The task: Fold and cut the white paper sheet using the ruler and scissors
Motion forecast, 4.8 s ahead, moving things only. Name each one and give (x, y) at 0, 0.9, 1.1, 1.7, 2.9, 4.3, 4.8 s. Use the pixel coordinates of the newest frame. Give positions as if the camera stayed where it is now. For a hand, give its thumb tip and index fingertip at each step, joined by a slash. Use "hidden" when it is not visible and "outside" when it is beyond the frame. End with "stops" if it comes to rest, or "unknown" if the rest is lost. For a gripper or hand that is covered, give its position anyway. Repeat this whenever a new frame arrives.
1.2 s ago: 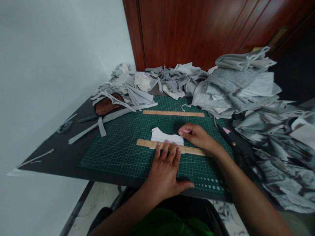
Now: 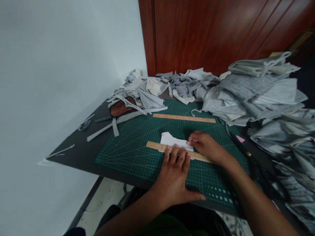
pink tailor's chalk: (195, 140) hidden hidden (185, 146) (192, 142) (191, 142) (193, 149)
left hand: (208, 203)/(192, 155) (207, 205)/(191, 154) (207, 204)/(191, 154) (207, 201)/(190, 156) (204, 194)/(188, 156) (201, 184)/(188, 156) (195, 174)/(183, 157)
right hand: (189, 141)/(189, 145) (172, 150)/(166, 151) (172, 150)/(167, 151) (183, 148)/(184, 152) (186, 143)/(188, 146) (185, 143)/(188, 146) (185, 159)/(186, 154)

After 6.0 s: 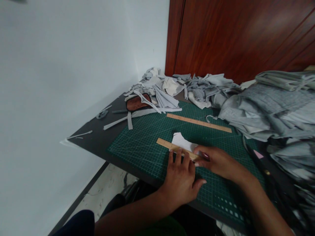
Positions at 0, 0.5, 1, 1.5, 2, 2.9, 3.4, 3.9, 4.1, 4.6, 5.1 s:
left hand: (207, 182)/(193, 162) (207, 181)/(192, 161) (207, 181)/(190, 161) (207, 181)/(190, 161) (208, 182)/(190, 160) (206, 180)/(189, 159) (206, 181)/(190, 159) (206, 181)/(192, 160) (207, 182)/(192, 160) (208, 185)/(194, 159) (212, 190)/(198, 167)

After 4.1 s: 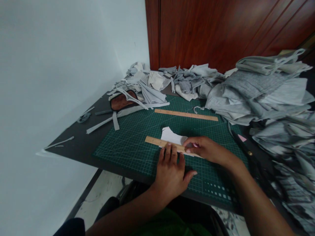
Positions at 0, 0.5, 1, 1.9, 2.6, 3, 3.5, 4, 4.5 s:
left hand: (196, 172)/(182, 153) (198, 175)/(184, 152) (201, 179)/(187, 159) (162, 144)/(173, 143) (161, 144)/(171, 143) (161, 144)/(172, 143) (161, 145)/(172, 144) (169, 149)/(176, 143) (172, 152)/(178, 145)

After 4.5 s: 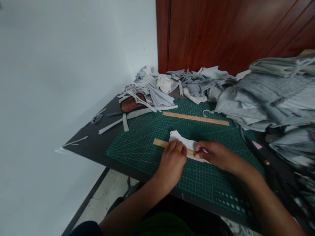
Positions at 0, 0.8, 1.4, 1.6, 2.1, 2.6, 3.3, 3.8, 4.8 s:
left hand: (180, 156)/(186, 149) (183, 157)/(191, 152) (184, 155)/(192, 154) (183, 155)/(192, 152) (183, 155)/(192, 152) (182, 155)/(192, 151) (182, 156)/(192, 151) (181, 157)/(189, 150) (179, 154)/(189, 148)

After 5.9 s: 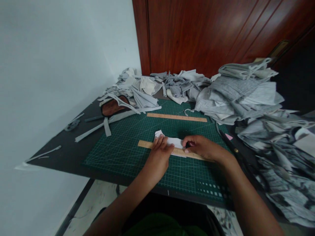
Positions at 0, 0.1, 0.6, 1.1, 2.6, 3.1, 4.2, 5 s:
left hand: (167, 152)/(174, 147) (167, 153)/(174, 147) (167, 153)/(174, 148) (165, 152)/(175, 148) (167, 148)/(170, 147) (169, 151)/(170, 146) (165, 146)/(170, 148) (166, 146)/(169, 148)
right hand: (185, 151)/(184, 150) (184, 152)/(184, 150) (179, 154)/(183, 153) (179, 153)/(182, 152) (161, 161)/(157, 158) (158, 164)/(150, 162) (158, 157)/(155, 157) (156, 158)/(152, 157)

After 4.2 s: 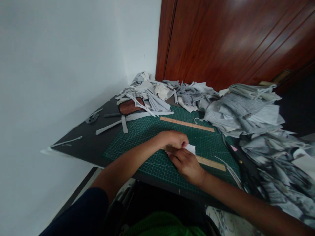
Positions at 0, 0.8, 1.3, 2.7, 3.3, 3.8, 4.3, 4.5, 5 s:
left hand: (177, 148)/(182, 150) (178, 148)/(180, 150) (178, 147)/(181, 150) (178, 150)/(181, 151) (180, 153)/(181, 150) (181, 153)/(181, 150) (180, 153)/(181, 150) (180, 153)/(181, 150) (179, 150)/(180, 149)
right hand: (173, 157)/(169, 156) (170, 157)/(165, 156) (169, 155)/(166, 154) (192, 162)/(182, 155) (205, 166)/(203, 158) (207, 161)/(198, 154) (206, 160)/(198, 153) (201, 164)/(197, 158) (184, 163)/(177, 160)

